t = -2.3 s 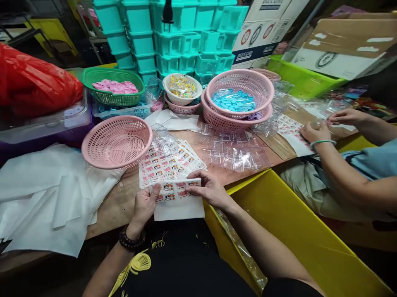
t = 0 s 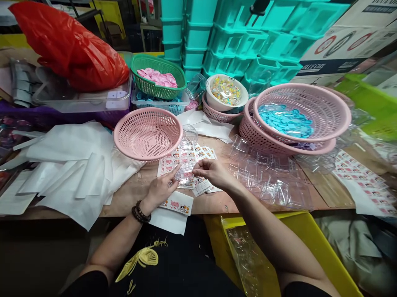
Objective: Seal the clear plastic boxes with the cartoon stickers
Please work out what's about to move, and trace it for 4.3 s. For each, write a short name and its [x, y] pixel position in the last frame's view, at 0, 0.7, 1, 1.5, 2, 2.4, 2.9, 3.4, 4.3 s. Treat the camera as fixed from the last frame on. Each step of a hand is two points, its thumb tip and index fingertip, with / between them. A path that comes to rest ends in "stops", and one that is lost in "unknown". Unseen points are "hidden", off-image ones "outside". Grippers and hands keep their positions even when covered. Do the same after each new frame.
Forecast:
cartoon sticker sheet with white backing: [172, 211] [172, 211] [172, 212] [173, 210] [170, 215] [167, 216] [169, 207] [188, 210] [188, 213]
clear plastic box: [185, 171] [185, 171] [185, 171] [187, 172] [185, 169] [184, 171] [280, 241] hidden hidden
left hand: [176, 181]/[180, 164] [176, 180]/[181, 164] [177, 180]/[181, 164] [176, 180]/[180, 164] [178, 183]/[179, 165] [177, 187]/[181, 175] [168, 194]/[173, 178] [190, 201]/[190, 179] [191, 184]/[188, 192]
right hand: [186, 171]/[195, 172] [185, 169]/[189, 171] [186, 170]/[190, 171] [197, 162]/[203, 163] [187, 169]/[196, 155] [186, 175]/[192, 159] [291, 235]/[275, 212] unknown

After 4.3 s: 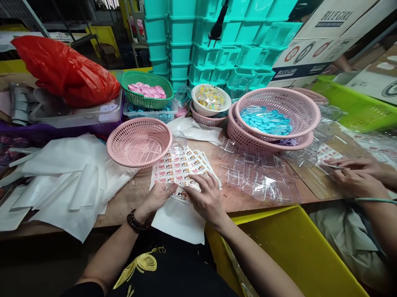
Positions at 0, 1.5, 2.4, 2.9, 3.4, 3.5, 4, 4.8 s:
cartoon sticker sheet with white backing: [180, 214] [139, 226] [145, 221] [144, 222] [147, 225] [147, 226] [152, 209] [166, 226]
left hand: [180, 185]/[180, 194] [171, 192]/[169, 175] [169, 190]/[171, 174] [170, 192]/[170, 174] [174, 195]/[176, 181] [173, 193]/[174, 179] [135, 168]/[136, 160] [166, 202]/[165, 202]
right hand: [186, 189]/[182, 192] [184, 186]/[177, 166] [175, 178]/[185, 178] [176, 178]/[184, 178] [184, 176]/[188, 172] [184, 176]/[190, 170] [156, 210]/[161, 201] [175, 197]/[180, 200]

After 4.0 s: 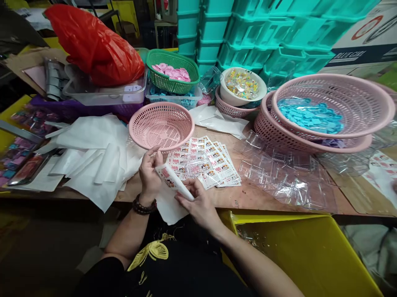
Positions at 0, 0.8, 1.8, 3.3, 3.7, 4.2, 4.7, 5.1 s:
cartoon sticker sheet with white backing: [172, 194] [185, 213] [177, 208] [178, 205] [176, 203] [176, 204] [172, 206] [183, 204]
clear plastic box: hidden [195, 168] [195, 168] [197, 168] [197, 170] [196, 169] [187, 169] [298, 238]
left hand: [158, 152]/[158, 144] [186, 190]/[184, 190] [171, 184]/[173, 187] [191, 175]/[192, 165] [190, 175]/[193, 167] [189, 176]/[189, 159] [186, 176]/[186, 164] [184, 179]/[185, 160]
right hand: [175, 196]/[179, 188] [197, 186]/[201, 190] [200, 150]/[206, 156] [190, 153]/[200, 155] [191, 154]/[200, 155] [194, 156]/[198, 158] [191, 156]/[199, 166] [302, 220]/[289, 213]

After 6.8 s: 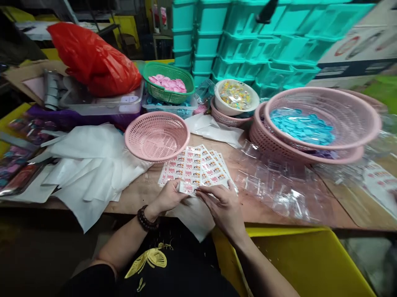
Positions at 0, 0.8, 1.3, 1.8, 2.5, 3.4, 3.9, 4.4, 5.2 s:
stack of clear plastic boxes: [285, 199] [285, 199] [285, 199] [285, 199] [235, 199] [192, 185] [191, 186] stops
cartoon sticker: [188, 189] [270, 198] outside [361, 228] [322, 181] [224, 139] [234, 133] [212, 148] [209, 149]
right hand: [199, 192]/[197, 191] [276, 197]/[285, 197] [353, 231]/outside [336, 214]/[360, 230] [290, 192]/[322, 188] [214, 149]/[226, 142] [234, 141]/[240, 139] [217, 147]/[221, 149] [213, 147]/[218, 150]

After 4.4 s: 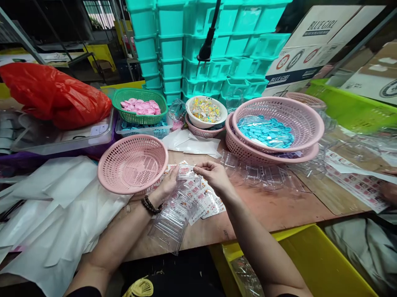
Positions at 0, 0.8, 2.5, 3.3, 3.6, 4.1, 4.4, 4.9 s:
stack of clear plastic boxes: [173, 214] [174, 214] [173, 218] [175, 220] [173, 228] [167, 247] stops
clear plastic box: [185, 173] [185, 174] [258, 284] hidden hidden hidden hidden hidden
full cartoon sticker sheet: [164, 194] [164, 194] [164, 194] [170, 176] [185, 159] [190, 194] [204, 252] [202, 247]
left hand: [181, 164]/[188, 167] [183, 166]/[184, 165] [186, 182]/[183, 177] [185, 185]/[181, 177] unknown
right hand: [190, 168]/[196, 168] [188, 167]/[194, 168] [260, 263]/[276, 278] [177, 170]/[180, 166] [197, 140]/[199, 143] [207, 190]/[211, 188] [210, 218]/[221, 213] [217, 238]/[218, 225]

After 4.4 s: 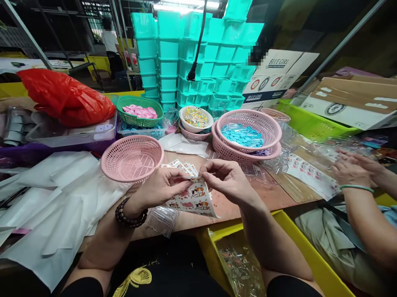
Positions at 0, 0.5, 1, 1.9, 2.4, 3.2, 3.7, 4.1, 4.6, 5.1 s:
stack of clear plastic boxes: [162, 219] [162, 219] [162, 219] hidden hidden [166, 202] stops
full cartoon sticker sheet: [191, 196] [190, 192] [180, 190] [173, 211] [152, 206] [130, 195] [136, 196] stops
cartoon sticker: hidden hidden hidden [191, 181] [216, 208] [172, 169] [172, 170] [172, 171] [172, 171] [172, 174]
left hand: [191, 184]/[192, 186] [193, 185]/[194, 185] [192, 180]/[190, 183] [194, 180]/[188, 191] [146, 173]/[151, 174] [156, 188]/[161, 184] [160, 186]/[164, 174] [161, 187]/[163, 175] [162, 187]/[164, 174] [167, 188]/[169, 172]
right hand: [195, 176]/[203, 178] [198, 182]/[201, 185] [197, 181]/[189, 175] [194, 185]/[190, 191] [220, 200]/[225, 201] [174, 166]/[179, 169] [174, 166]/[178, 169] [174, 166]/[178, 169] [174, 166]/[178, 169] [176, 171]/[182, 163]

